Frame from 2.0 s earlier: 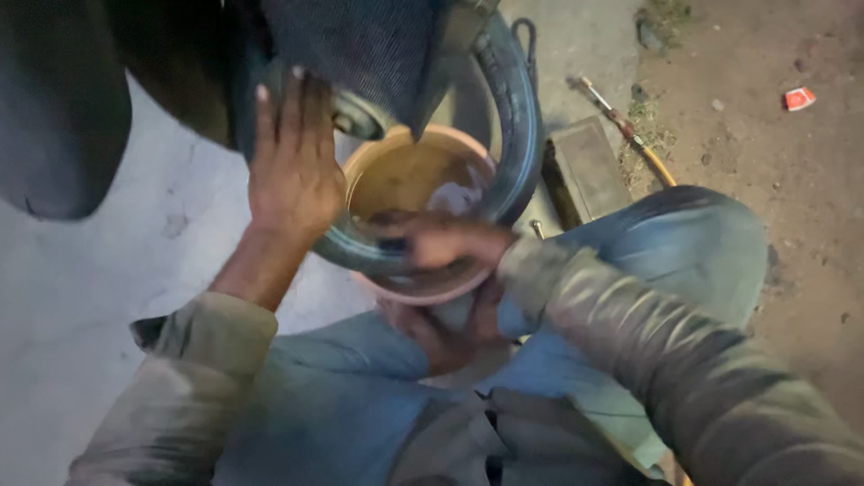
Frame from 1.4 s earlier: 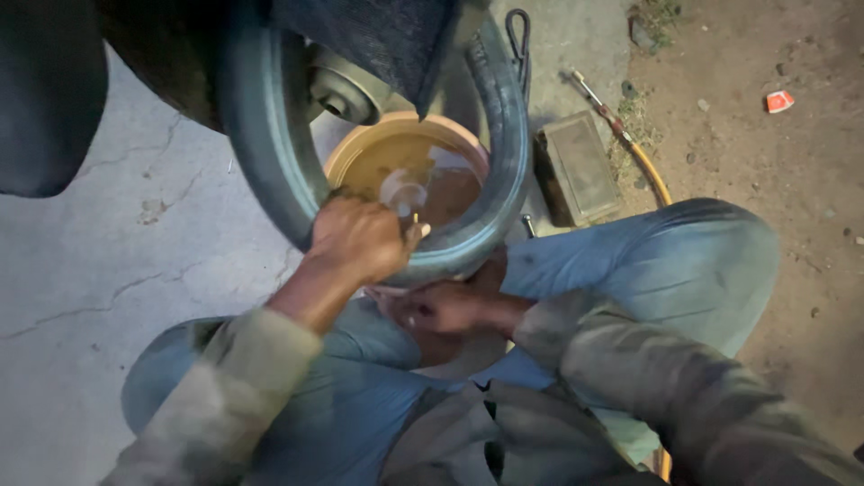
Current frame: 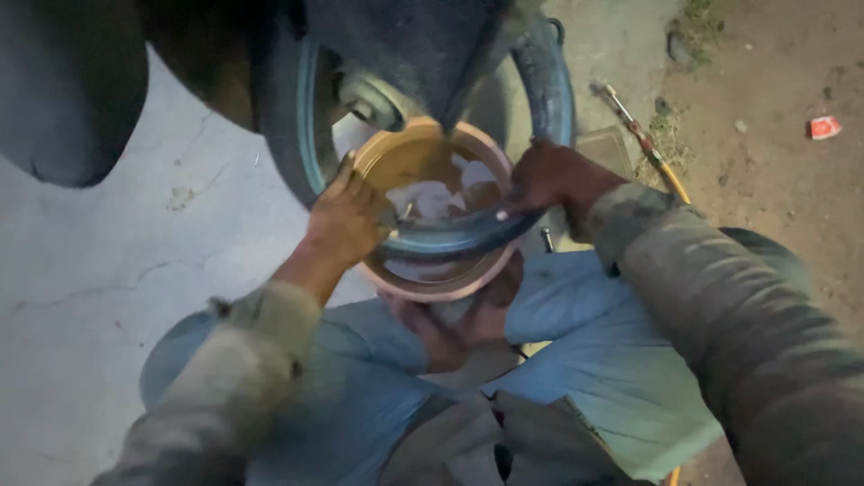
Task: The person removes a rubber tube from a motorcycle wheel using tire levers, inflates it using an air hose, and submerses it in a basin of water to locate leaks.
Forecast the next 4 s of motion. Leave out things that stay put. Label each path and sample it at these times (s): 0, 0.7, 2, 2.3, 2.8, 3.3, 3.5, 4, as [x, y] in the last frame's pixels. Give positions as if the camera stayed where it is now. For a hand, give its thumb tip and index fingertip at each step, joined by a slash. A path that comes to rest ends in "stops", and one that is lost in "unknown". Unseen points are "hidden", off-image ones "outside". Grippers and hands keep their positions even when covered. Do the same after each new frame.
black rubber inner tube with blue stripes: [445, 239] [445, 219] [442, 211] [438, 214] [443, 225] [466, 240] [468, 239] [444, 213]
left hand: [389, 234]/[374, 193] [397, 205]/[389, 187] [409, 195]/[405, 181] [411, 179]/[405, 164] [400, 213]/[397, 186] [435, 250]/[453, 229] [428, 262]/[447, 237] [401, 261]/[391, 246]
right hand: [502, 218]/[522, 198] [480, 201]/[481, 189] [460, 191]/[458, 170] [467, 197]/[477, 187] [468, 216]/[478, 181] [476, 220]/[487, 189] [465, 213]/[464, 189] [481, 170]/[472, 137]

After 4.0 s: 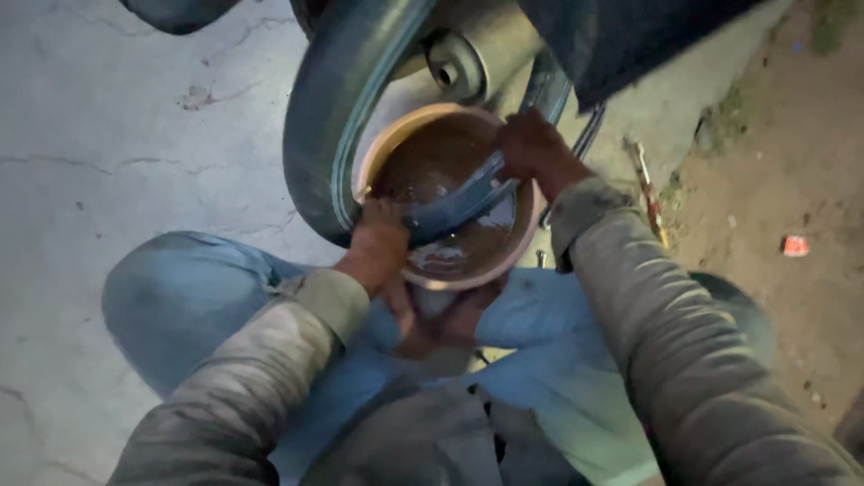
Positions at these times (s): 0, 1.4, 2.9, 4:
black rubber inner tube with blue stripes: [452, 209] [460, 206] [419, 264] [445, 240]
left hand: [396, 240]/[390, 223] [439, 247]/[429, 229] [362, 204]/[329, 152] outside
right hand: [501, 181]/[503, 148] [490, 169]/[494, 154] [507, 89]/[517, 75] [520, 174]/[540, 151]

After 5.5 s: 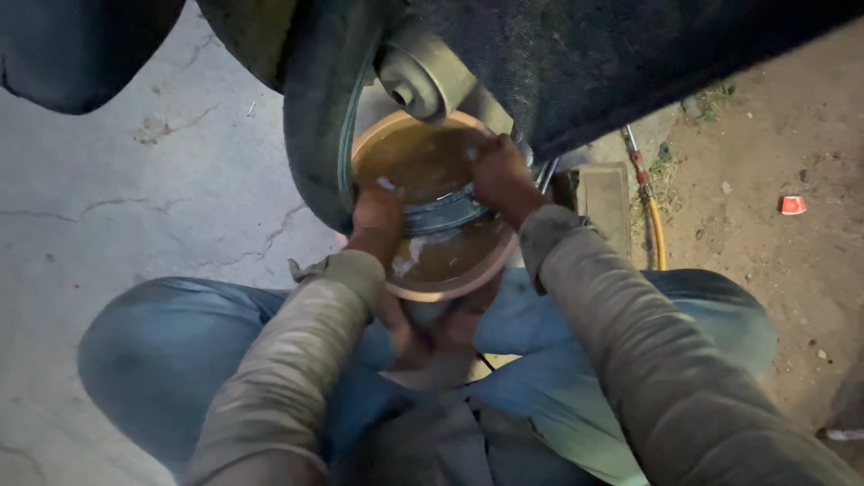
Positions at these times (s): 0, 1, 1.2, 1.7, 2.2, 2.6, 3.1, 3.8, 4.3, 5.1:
black rubber inner tube with blue stripes: [440, 213] [439, 212] [436, 213] [435, 221] [425, 242] [431, 274] [445, 243] [432, 232] [437, 222] [439, 221]
left hand: [399, 200]/[396, 194] [405, 206]/[396, 188] [402, 204]/[397, 182] [381, 220]/[380, 179] [338, 208]/[257, 164] [354, 182]/[279, 104] outside [366, 228]/[349, 179] [385, 210]/[374, 201] [405, 208]/[396, 190]
right hand: [480, 190]/[477, 165] [467, 175]/[462, 155] [466, 166]/[465, 150] [478, 198]/[456, 153] [491, 96]/[501, 58] [494, 109]/[495, 83] [526, 181]/[527, 176] [489, 192]/[494, 165] [487, 199]/[479, 184] [474, 198]/[466, 166]

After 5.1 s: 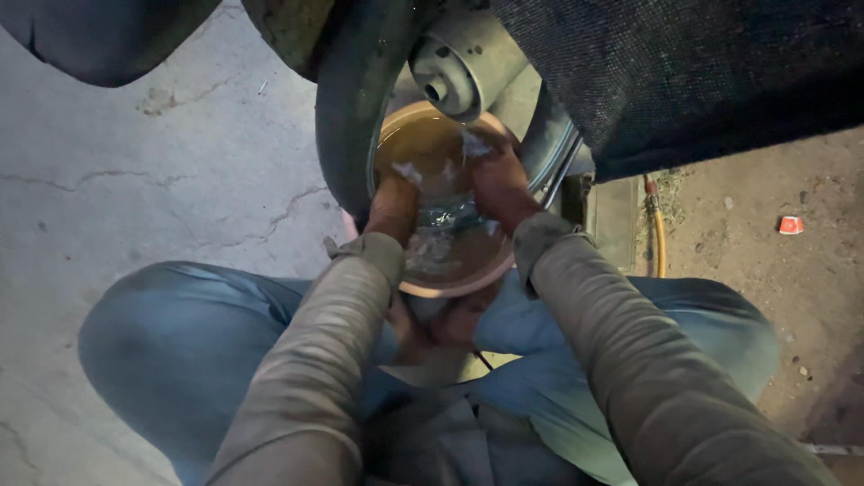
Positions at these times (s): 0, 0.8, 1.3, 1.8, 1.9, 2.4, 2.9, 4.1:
black rubber inner tube with blue stripes: [447, 216] [449, 217] [442, 220] [442, 227] [432, 230] [442, 264] [443, 245] [446, 217]
left hand: [414, 201]/[405, 182] [414, 195]/[406, 178] [411, 204]/[406, 195] [390, 214]/[385, 177] [375, 222]/[366, 179] [412, 152]/[383, 112] outside [400, 230]/[391, 211]
right hand: [484, 195]/[478, 162] [472, 178]/[469, 161] [475, 177]/[474, 163] [463, 129]/[465, 111] [485, 106]/[490, 83] [519, 115]/[512, 69] [536, 156]/[535, 133] [498, 198]/[490, 161]

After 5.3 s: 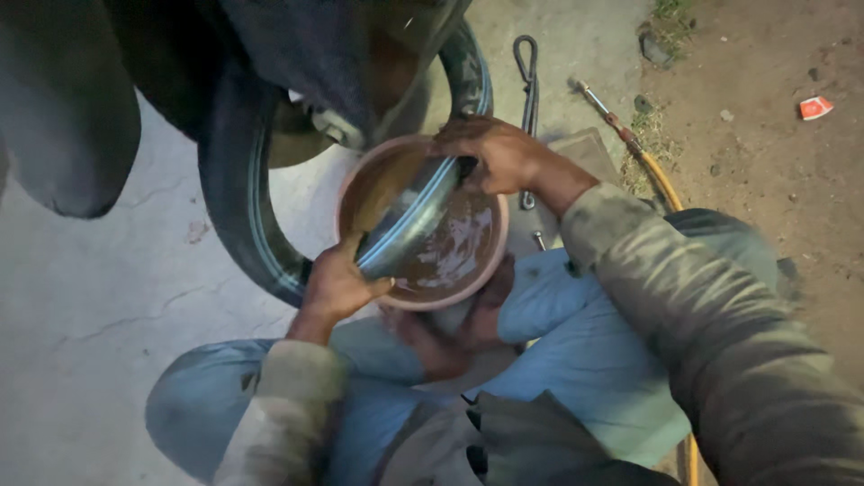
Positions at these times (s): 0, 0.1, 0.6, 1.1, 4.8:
black rubber inner tube with blue stripes: [409, 219] [407, 214] [390, 182] [394, 176] hidden
left hand: [389, 281]/[364, 232] [385, 278]/[360, 229] [376, 254]/[345, 192] [392, 235]/[387, 184] unknown
right hand: [467, 189]/[430, 146] [465, 187]/[426, 138] [447, 147]/[425, 98] [438, 158]/[419, 124] [700, 292]/[705, 289]

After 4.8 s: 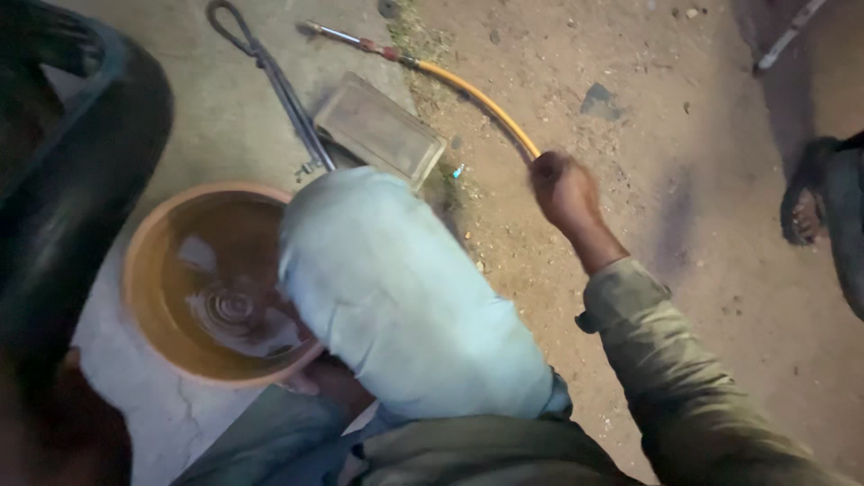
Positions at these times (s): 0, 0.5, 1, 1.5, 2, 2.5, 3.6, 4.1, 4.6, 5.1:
black rubber inner tube with blue stripes: hidden [64, 237] [41, 309] [53, 288] [27, 288] [32, 289] [34, 289] [28, 291] [166, 258] [249, 266]
small thin stick: hidden hidden hidden hidden [130, 232] [134, 235] [90, 250] hidden hidden hidden
right hand: [527, 167]/[530, 162] [292, 186]/[268, 182] [303, 257]/[303, 243] [255, 301]/[242, 290] [142, 240]/[133, 231] [150, 240]/[149, 230] [110, 256]/[100, 244] [168, 216]/[113, 153] [216, 147]/[162, 131] [227, 215]/[227, 198]

